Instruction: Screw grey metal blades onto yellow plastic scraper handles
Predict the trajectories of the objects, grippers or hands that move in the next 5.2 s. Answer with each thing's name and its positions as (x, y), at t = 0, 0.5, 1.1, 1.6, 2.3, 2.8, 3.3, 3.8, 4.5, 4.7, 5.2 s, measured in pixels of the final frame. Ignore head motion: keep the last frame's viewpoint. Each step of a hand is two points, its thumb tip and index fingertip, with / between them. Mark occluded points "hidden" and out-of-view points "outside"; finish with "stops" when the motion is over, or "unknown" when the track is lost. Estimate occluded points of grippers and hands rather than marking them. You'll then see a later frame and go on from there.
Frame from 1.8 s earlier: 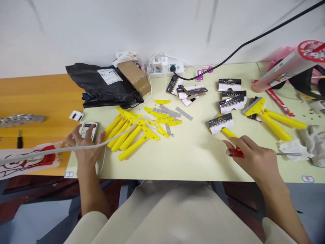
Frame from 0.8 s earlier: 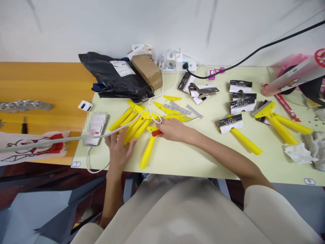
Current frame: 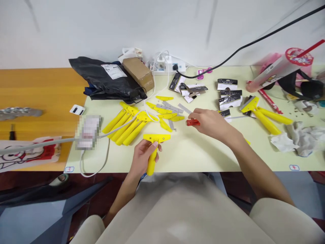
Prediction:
red-handled screwdriver: (203, 121) (184, 125) (183, 114) (187, 106) (215, 74) (208, 79) (190, 92) (193, 92) (199, 98) (204, 89) (202, 93)
yellow scraper handle: (153, 153) (156, 153) (161, 153) (160, 143) (171, 131) (171, 128) (171, 122) (170, 123) (168, 122) (169, 122) (171, 124)
yellow plastic clamp plate: (177, 118) hidden hidden (171, 105) (191, 79) (185, 88) (165, 104) (171, 106) (168, 105) (171, 106) (173, 108)
grey metal blade: (185, 109) (185, 109) (185, 109) (185, 109) (185, 109) (185, 109) (185, 109) (185, 109) (192, 103) (186, 96) (183, 100)
left hand: (158, 142)/(159, 141) (161, 141)/(160, 137) (165, 140)/(164, 143) (164, 130)/(166, 128) (172, 107)/(189, 118) (181, 109)/(182, 116) (176, 107)/(175, 106) (176, 106)/(176, 110) (173, 107)/(172, 108) (176, 108)/(174, 108) (178, 110)/(178, 108)
right hand: (194, 122)/(191, 122) (179, 126)/(176, 128) (174, 119)/(172, 115) (179, 109)/(178, 109) (191, 74)/(194, 77) (190, 87)/(191, 77) (174, 99)/(185, 97) (179, 95)/(188, 95) (189, 103)/(197, 103) (186, 100)/(194, 98) (183, 103)/(190, 102)

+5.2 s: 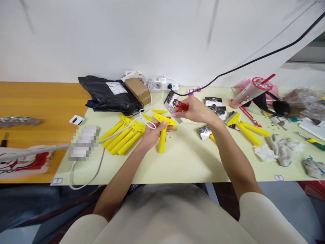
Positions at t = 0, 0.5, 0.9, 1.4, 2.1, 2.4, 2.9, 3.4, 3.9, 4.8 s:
red-handled screwdriver: (188, 108) (187, 108) (187, 108) (186, 109) (185, 110) (184, 111) (183, 116) (182, 115) (225, 89) (181, 112)
yellow scraper handle: (163, 134) (163, 134) (164, 135) (164, 136) (164, 137) (164, 137) (163, 136) (162, 136) (155, 129) (154, 133)
yellow plastic clamp plate: (165, 120) (166, 120) (167, 121) (167, 121) (168, 122) (169, 122) (169, 123) (167, 123) (151, 112) (153, 118)
grey metal blade: (173, 113) (173, 114) (173, 114) (173, 115) (173, 117) (171, 117) (170, 120) (167, 120) (150, 108) (153, 114)
left hand: (169, 122)/(170, 120) (169, 122)/(171, 122) (170, 123)/(171, 123) (170, 123)/(170, 124) (170, 124)/(171, 124) (171, 125)/(172, 124) (171, 125)/(172, 125) (170, 125)/(170, 125) (155, 113)/(154, 114) (158, 121)/(157, 120)
right hand: (173, 116)/(179, 115) (173, 115)/(181, 115) (173, 117)/(178, 116) (172, 117)/(182, 115) (172, 117)/(182, 116) (172, 119)/(181, 117) (175, 122)/(184, 120) (172, 122)/(184, 119) (211, 69)/(202, 88) (169, 121)/(176, 124)

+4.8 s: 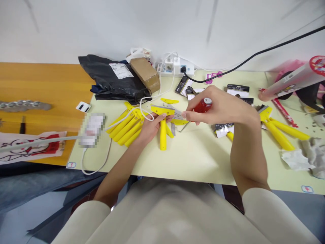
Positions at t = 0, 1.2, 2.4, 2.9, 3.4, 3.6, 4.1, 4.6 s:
red-handled screwdriver: (201, 107) (221, 95) (217, 100) (216, 93) (232, 88) (241, 94) (178, 113) (181, 112)
yellow scraper handle: (163, 128) (166, 132) (165, 134) (163, 135) (165, 136) (165, 135) (165, 138) (166, 139)
yellow plastic clamp plate: (162, 110) (168, 116) (168, 116) (167, 118) (168, 118) (168, 118) (169, 121) (170, 121)
left hand: (168, 114)/(167, 112) (174, 120)/(172, 118) (173, 120)/(172, 118) (176, 123)/(173, 121) (175, 122)/(173, 120) (175, 122)/(174, 119) (176, 127)/(173, 125) (176, 124)/(175, 122)
right hand: (183, 119)/(192, 122) (194, 86)/(204, 100) (192, 99)/(202, 107) (192, 83)/(203, 97) (209, 60)/(217, 92) (222, 68)/(216, 98) (166, 119)/(175, 119) (174, 118)/(182, 116)

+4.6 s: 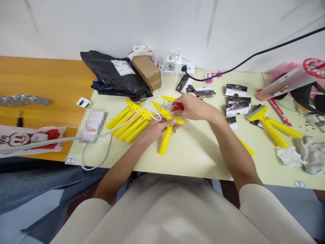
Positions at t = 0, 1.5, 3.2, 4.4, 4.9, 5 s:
red-handled screwdriver: (183, 108) (224, 112) (216, 141) (203, 109) (201, 113) (200, 113)
yellow scraper handle: (167, 134) (167, 131) (168, 123) (172, 119) (169, 116) (169, 115)
yellow plastic clamp plate: (172, 117) (168, 112) hidden (182, 117) (177, 114) (177, 112)
grey metal blade: hidden hidden (181, 112) (187, 116) (183, 114) (182, 113)
left hand: (178, 120)/(176, 119) (171, 112)/(172, 112) (175, 122)/(182, 119) (176, 121)/(189, 115) (172, 117)/(183, 108) (171, 116)/(182, 107)
right hand: (176, 114)/(184, 112) (249, 91)/(218, 123) (200, 134)/(197, 133) (185, 113)/(189, 108) (182, 108)/(187, 108) (181, 110)/(185, 108)

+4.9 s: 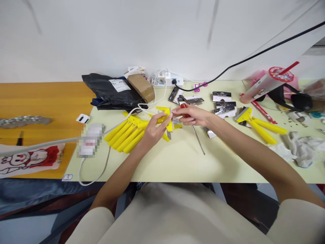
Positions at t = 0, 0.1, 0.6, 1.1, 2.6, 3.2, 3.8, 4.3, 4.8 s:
red-handled screwdriver: (189, 119) (188, 118) (184, 115) (186, 115) (191, 123) (197, 114) (195, 121) (187, 122) (186, 121)
yellow scraper handle: (161, 123) (161, 122) (156, 119) (165, 127) (167, 123) (168, 127) (166, 136) (160, 133) (158, 134)
yellow plastic clamp plate: (169, 121) (168, 120) (161, 110) (159, 108) (173, 119) (170, 113) (169, 119) (162, 118) (162, 119)
grey metal blade: (173, 121) (172, 120) hidden hidden (178, 121) (180, 126) (180, 126) (176, 125) (173, 124)
left hand: (165, 125)/(173, 115) (164, 124)/(172, 114) (164, 114)/(164, 107) (164, 107)/(166, 109) (166, 124)/(172, 117) (174, 120)/(175, 120) (168, 120)/(171, 124) (166, 126)/(160, 124) (163, 123)/(158, 126)
right hand: (172, 115)/(176, 115) (171, 117)/(175, 115) (165, 110)/(167, 109) (173, 112)/(169, 112) (180, 124)/(185, 126) (181, 115)/(179, 115) (182, 120)/(181, 118) (174, 127)/(181, 124) (176, 127)/(182, 123)

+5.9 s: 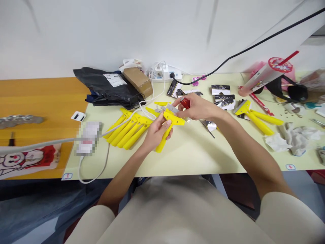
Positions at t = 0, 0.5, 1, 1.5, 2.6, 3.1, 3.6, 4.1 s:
red-handled screwdriver: (192, 110) (187, 111) (183, 111) (183, 112) (184, 108) (186, 103) (184, 106) (183, 108)
yellow plastic clamp plate: (174, 118) (164, 120) (170, 123) (173, 122) (172, 119) stops
left hand: (172, 120)/(173, 114) (167, 114)/(174, 121) (170, 115)/(175, 120) (176, 123)/(175, 122) (174, 120)/(173, 120) (174, 120)/(171, 118) (173, 119)/(167, 120) (174, 121)/(168, 120)
right hand: (177, 117)/(173, 110) (171, 118)/(181, 117) (174, 118)/(183, 111) (174, 119)/(182, 114) (175, 115)/(185, 111) (175, 110)/(184, 108) (175, 113)/(179, 114) (174, 114)/(175, 116)

